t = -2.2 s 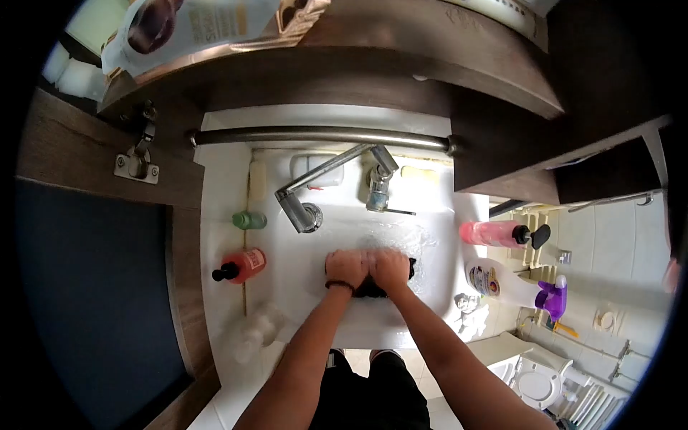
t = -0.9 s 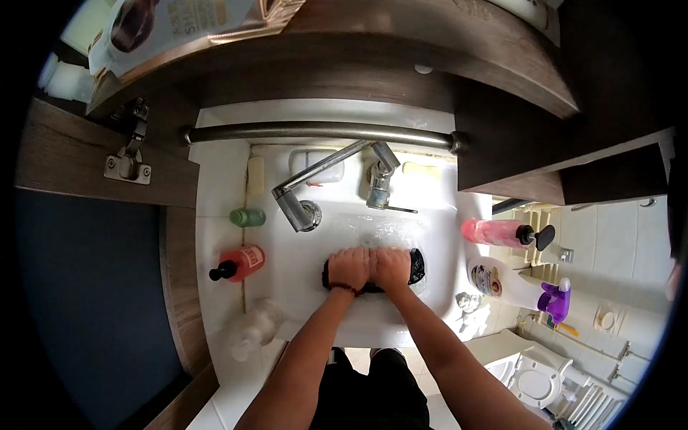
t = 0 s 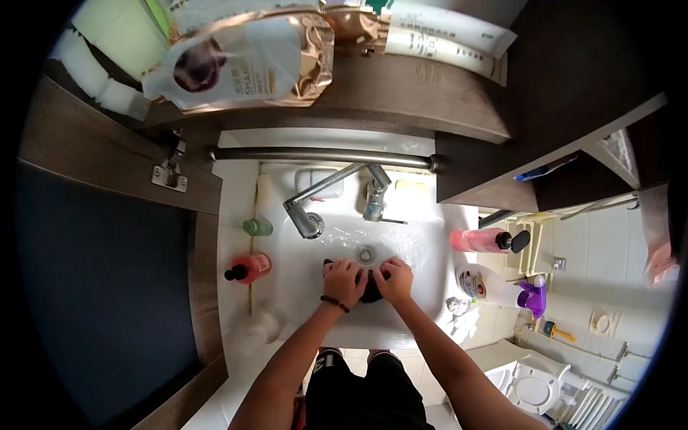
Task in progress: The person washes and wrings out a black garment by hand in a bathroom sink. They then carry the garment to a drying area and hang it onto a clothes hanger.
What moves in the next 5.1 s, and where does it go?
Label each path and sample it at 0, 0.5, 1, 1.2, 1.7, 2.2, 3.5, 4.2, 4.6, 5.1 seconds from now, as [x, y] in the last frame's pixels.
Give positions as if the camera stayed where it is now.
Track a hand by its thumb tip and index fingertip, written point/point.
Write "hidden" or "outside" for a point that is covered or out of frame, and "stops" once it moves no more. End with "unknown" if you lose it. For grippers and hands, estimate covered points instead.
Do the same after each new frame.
black garment: [368, 286] [365, 288] [363, 299] [359, 301] [371, 306] [395, 311] [402, 288] [377, 296] [363, 321] [402, 319]
left hand: [366, 271]/[358, 271] [364, 270]/[356, 271] [356, 281]/[346, 289] [352, 283]/[344, 289] [364, 279]/[357, 287] [410, 316]/[389, 276] [466, 417]/[436, 384] [350, 325]/[327, 306] [368, 352]/[339, 273] [351, 292]/[339, 286]
right hand: [377, 268]/[384, 273] [372, 270]/[376, 266] [364, 268]/[367, 255] [358, 267]/[365, 257] [377, 307]/[380, 289] [425, 295]/[417, 286] [347, 288]/[368, 254] [414, 295]/[425, 278] [419, 331]/[387, 299] [469, 320]/[457, 296]

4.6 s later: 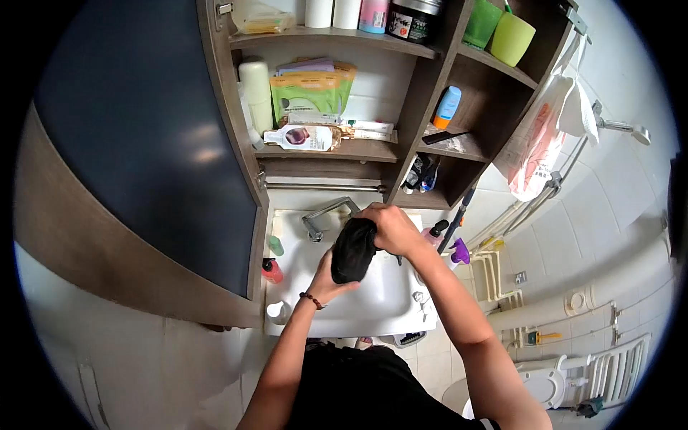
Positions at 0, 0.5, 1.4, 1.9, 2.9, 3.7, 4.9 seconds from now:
black garment: [354, 250] [372, 240] [374, 237] [359, 253] [375, 241] [368, 243] [385, 282]
left hand: [359, 286]/[337, 246] [347, 233]/[340, 237] [358, 248]/[351, 239] [347, 243]/[343, 235] [379, 235]/[382, 223] [342, 263]/[350, 258] [389, 279]/[402, 269]
right hand: [378, 230]/[362, 213] [401, 228]/[391, 218] [393, 226]/[392, 216] [377, 262]/[374, 250] [378, 272]/[374, 244] [381, 241]/[388, 225] [379, 242]/[360, 267]

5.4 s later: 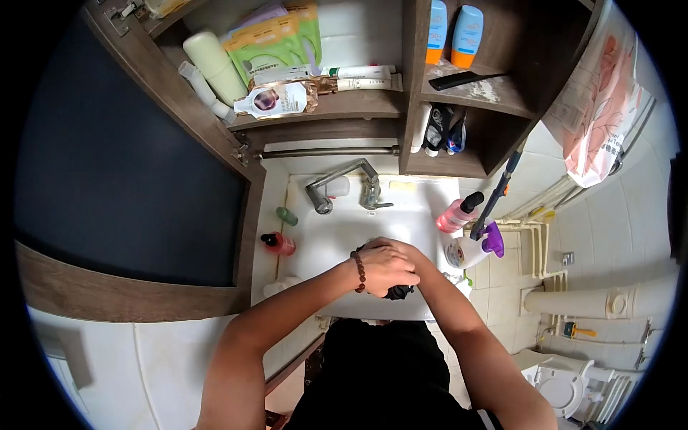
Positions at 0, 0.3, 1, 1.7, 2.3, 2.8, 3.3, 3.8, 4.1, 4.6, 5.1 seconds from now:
black garment: [394, 288] [377, 238] [370, 238] [390, 258] [374, 231] [355, 255] [353, 256] [381, 236] [386, 229] [377, 245] [402, 249]
left hand: [390, 285]/[405, 281] [374, 240]/[368, 226] [364, 246]/[359, 232] [385, 274]/[385, 264] [359, 204]/[359, 207] [373, 223]/[381, 229] [382, 228]/[387, 235] [378, 217]/[384, 220] [381, 232]/[376, 222] [395, 288]/[394, 284] [418, 252]/[407, 245]
right hand: [364, 249]/[359, 255] [386, 222]/[387, 223] [388, 216]/[398, 218] [380, 221]/[378, 223] [389, 212]/[395, 215] [353, 255]/[352, 245] [360, 263]/[360, 256] [391, 214]/[404, 214] [403, 212]/[390, 219] [376, 218]/[371, 244] [390, 207]/[384, 215]

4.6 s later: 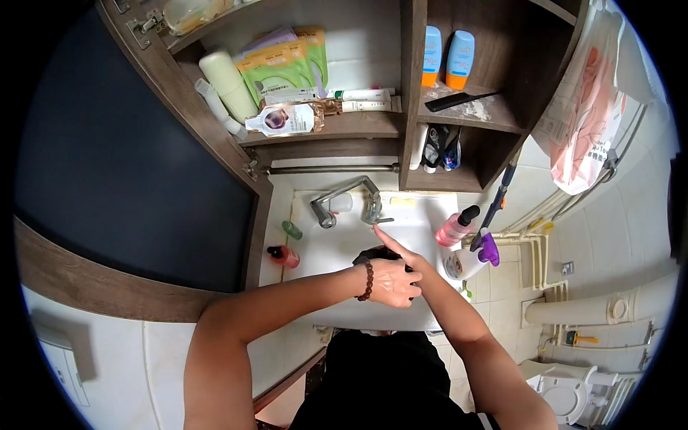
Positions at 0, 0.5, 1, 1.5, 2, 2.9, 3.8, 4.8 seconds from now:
black garment: [378, 257] [401, 259] [370, 235] [370, 251] [356, 272] [388, 244] [390, 258] [447, 298]
left hand: [395, 296]/[394, 293] [417, 261]/[406, 254] [366, 216]/[369, 222] [377, 222]/[387, 229] [385, 240]/[388, 248] [378, 226]/[375, 239] [384, 274]/[399, 260] [439, 273]/[446, 274]
right hand: [378, 231]/[372, 257] [390, 221]/[385, 228] [377, 225]/[385, 222] [369, 250]/[375, 246] [367, 272]/[362, 266] [402, 219]/[410, 226] [379, 219]/[388, 220] [408, 273]/[376, 302]

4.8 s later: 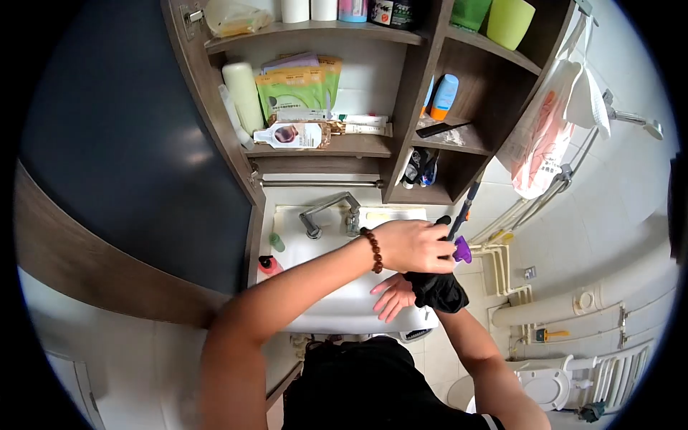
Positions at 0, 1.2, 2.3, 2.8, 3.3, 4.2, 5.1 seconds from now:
black garment: [437, 284] [412, 219] [391, 236] [403, 248] [376, 245] [379, 272] [372, 244]
left hand: [433, 260]/[439, 260] [391, 216]/[395, 203] [385, 263]/[390, 251] [405, 275]/[405, 262] [356, 254]/[361, 239] [372, 261]/[370, 260] [366, 268]/[363, 262]
right hand: [400, 269]/[373, 298] [414, 201]/[411, 198] [391, 219]/[400, 216] [403, 234]/[414, 225] [394, 232]/[384, 225] [364, 248]/[353, 256] [377, 226]/[382, 227]

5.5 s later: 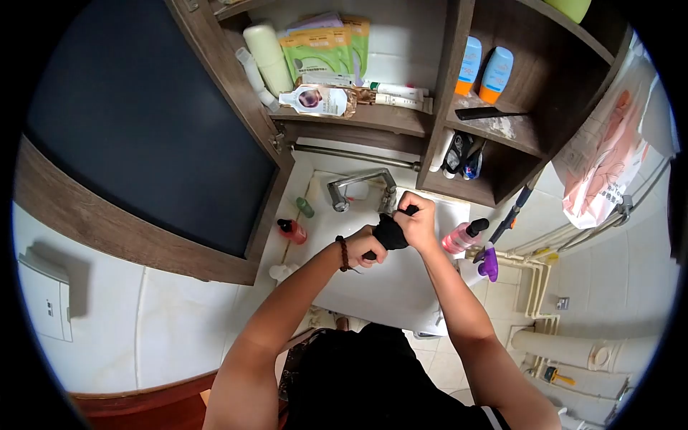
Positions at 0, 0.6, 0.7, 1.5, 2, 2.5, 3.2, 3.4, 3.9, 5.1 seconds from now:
black garment: [390, 232] [390, 237] [391, 240] [389, 282] [380, 314] [388, 372] [371, 405] [362, 409] [339, 417] outside
left hand: [381, 260]/[379, 251] [381, 265]/[381, 256] [384, 266]/[384, 257] [380, 294]/[373, 277] [365, 299]/[378, 291] [371, 353]/[393, 348] [341, 398]/[360, 387] unknown
right hand: [397, 212]/[403, 212] [394, 218]/[403, 216] [398, 220]/[406, 218] [403, 291]/[405, 266] [392, 330]/[412, 298] [419, 379]/[421, 375] [402, 394]/[403, 377] outside unknown

